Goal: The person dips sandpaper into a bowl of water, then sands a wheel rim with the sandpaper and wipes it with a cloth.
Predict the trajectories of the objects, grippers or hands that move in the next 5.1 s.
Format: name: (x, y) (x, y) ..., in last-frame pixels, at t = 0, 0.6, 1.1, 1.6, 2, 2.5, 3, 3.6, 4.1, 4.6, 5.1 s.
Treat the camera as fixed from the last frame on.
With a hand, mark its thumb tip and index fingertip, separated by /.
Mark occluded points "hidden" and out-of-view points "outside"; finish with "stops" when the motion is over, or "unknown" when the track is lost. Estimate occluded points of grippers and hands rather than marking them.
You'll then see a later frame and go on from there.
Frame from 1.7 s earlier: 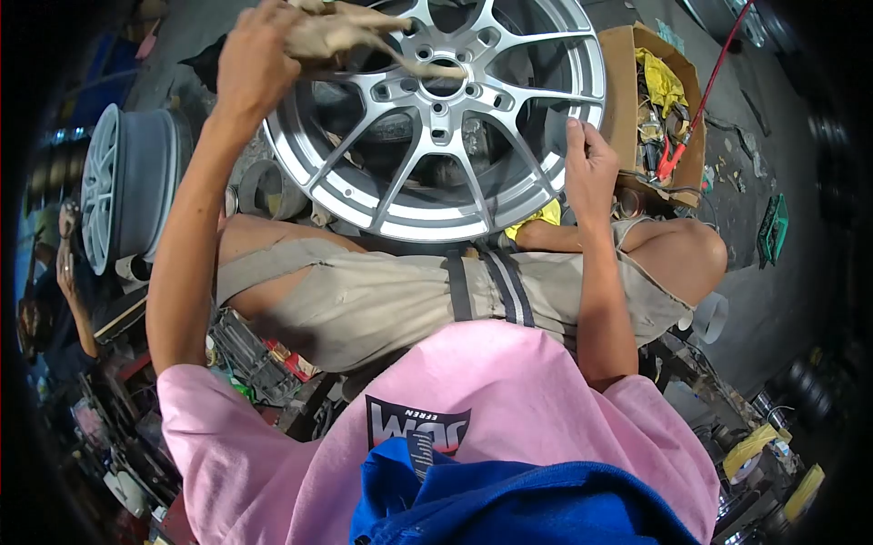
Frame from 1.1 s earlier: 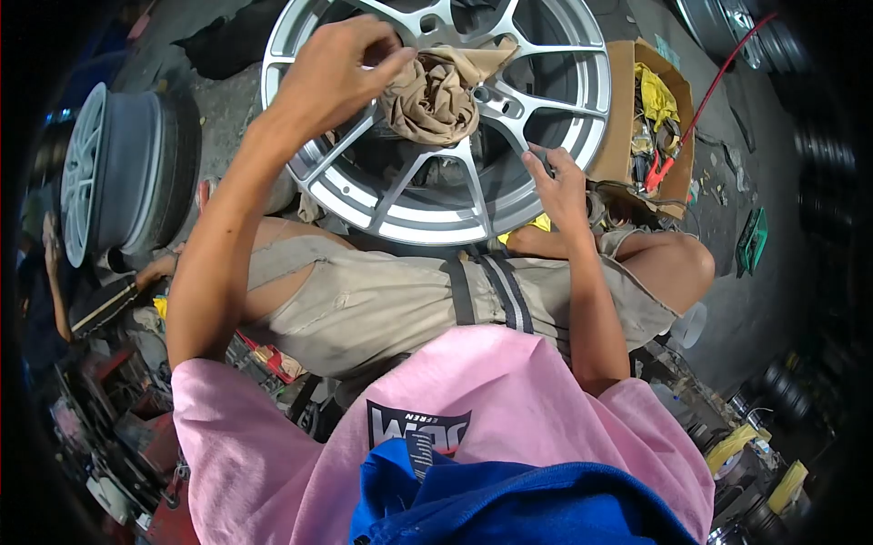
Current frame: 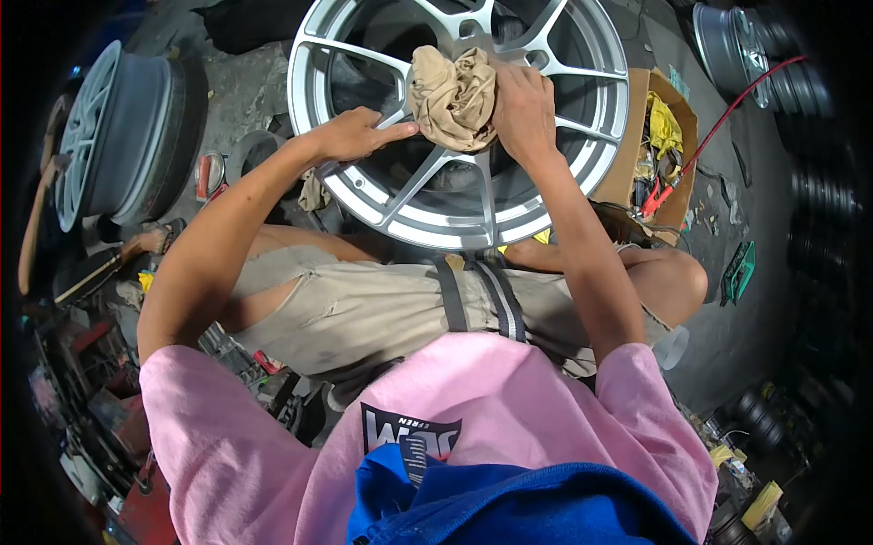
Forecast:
beige cloth: (453, 98) (453, 98) (453, 98) (453, 98) (477, 114) (442, 207) (401, 168) (403, 156) (440, 195) (433, 161) (425, 177)
dark gray sandpaper piece: (510, 60) (594, 123) (582, 141) (548, 156) (610, 153) (543, 132) (511, 111) (539, 121) (570, 103) (580, 82) (533, 104)
left hand: (417, 130)/(367, 149) (420, 127)/(365, 151) (408, 116)/(352, 121) (438, 61)/(443, 9) (476, 141)/(500, 116) (467, 237)/(471, 198) (438, 189)/(469, 145) (454, 176)/(470, 130) (493, 162)/(489, 110) (502, 171)/(498, 115) (495, 189)/(502, 168)
right hand: (498, 86)/(492, 67) (584, 122)/(582, 118) (568, 131)/(571, 134) (551, 158)/(546, 154) (590, 149)/(594, 149) (540, 135)/(545, 120) (520, 128)/(506, 110) (548, 142)/(536, 125) (562, 118)/(560, 85) (562, 79)/(567, 70) (540, 123)/(529, 108)

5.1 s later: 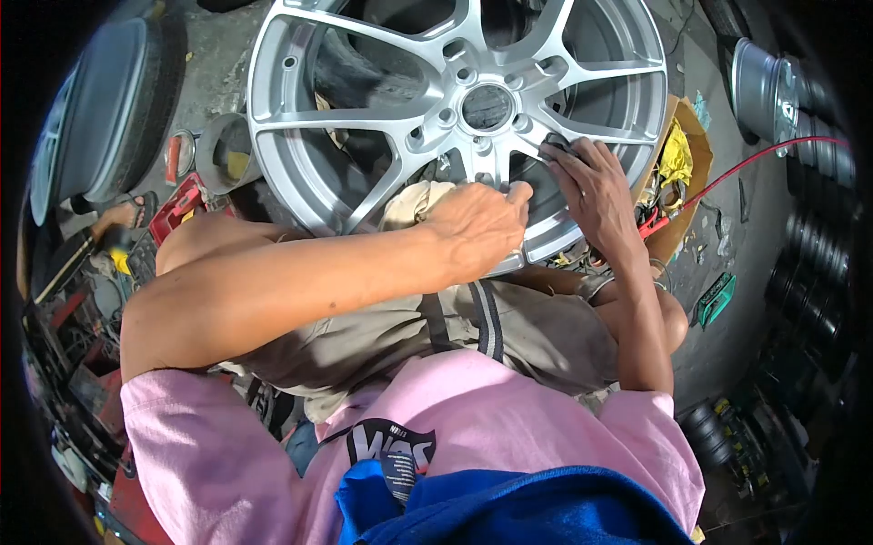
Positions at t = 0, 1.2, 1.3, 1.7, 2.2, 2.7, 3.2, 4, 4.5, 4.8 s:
silver alloy wheel rim: (473, 109) (473, 109) (473, 109) (473, 109) (473, 109) (473, 109) (473, 109) (467, 92) stops
beige cloth: (416, 206) (362, 201) (363, 199) (359, 179) (544, 129) (518, 190) (572, 218) (392, 186) stops
dark gray sandpaper piece: (555, 144) (587, 164) (574, 146) (565, 135) (620, 176) (617, 168) (625, 170) (407, 114) (395, 101) (388, 105)
left hand: (492, 237)/(504, 212) (430, 203)/(431, 176) (433, 201)/(433, 178) (439, 189)/(433, 173) (526, 139)/(545, 96) (504, 230)/(503, 207) (551, 185)/(547, 146) outside outside outside
right hand: (558, 170)/(550, 148) (576, 185)/(573, 156) (570, 169)/(562, 137) (559, 162)/(550, 130) (616, 172)/(617, 168) (618, 169)/(617, 159) (620, 167)/(619, 159) (412, 132)/(410, 116) (406, 107)/(416, 94) (404, 110)/(410, 95)

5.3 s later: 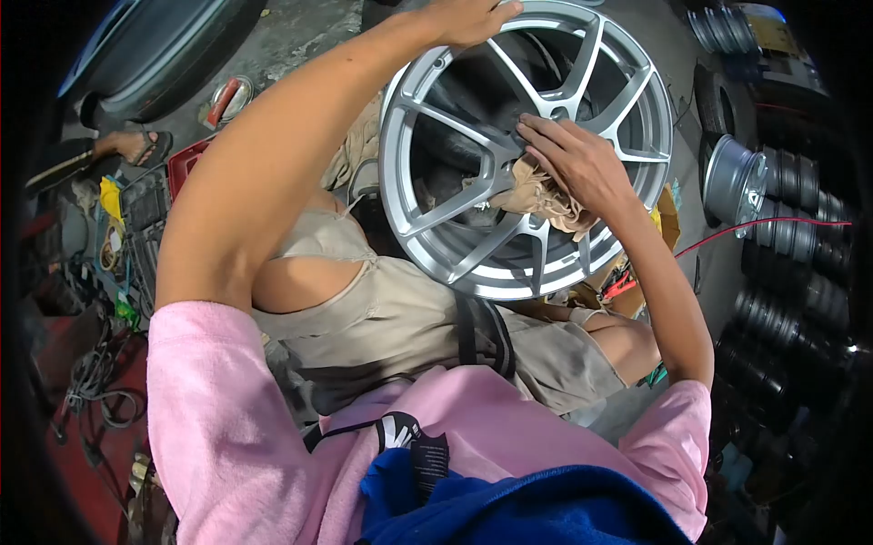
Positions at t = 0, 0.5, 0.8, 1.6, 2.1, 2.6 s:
dark gray sandpaper piece: (521, 131) (514, 149) (420, 107) (435, 111) (504, 137) (513, 137)
left hand: (507, 8)/(492, 8) (547, 333)/(555, 325) (482, 349)/(479, 346) (473, 322)/(473, 320) (492, 223)/(490, 208) (474, 210)/(486, 167)
right hand: (536, 151)/(531, 130) (523, 160)/(510, 154) (444, 127)/(436, 115) (455, 123)/(449, 115) (518, 148)/(515, 138) (548, 156)/(527, 134)

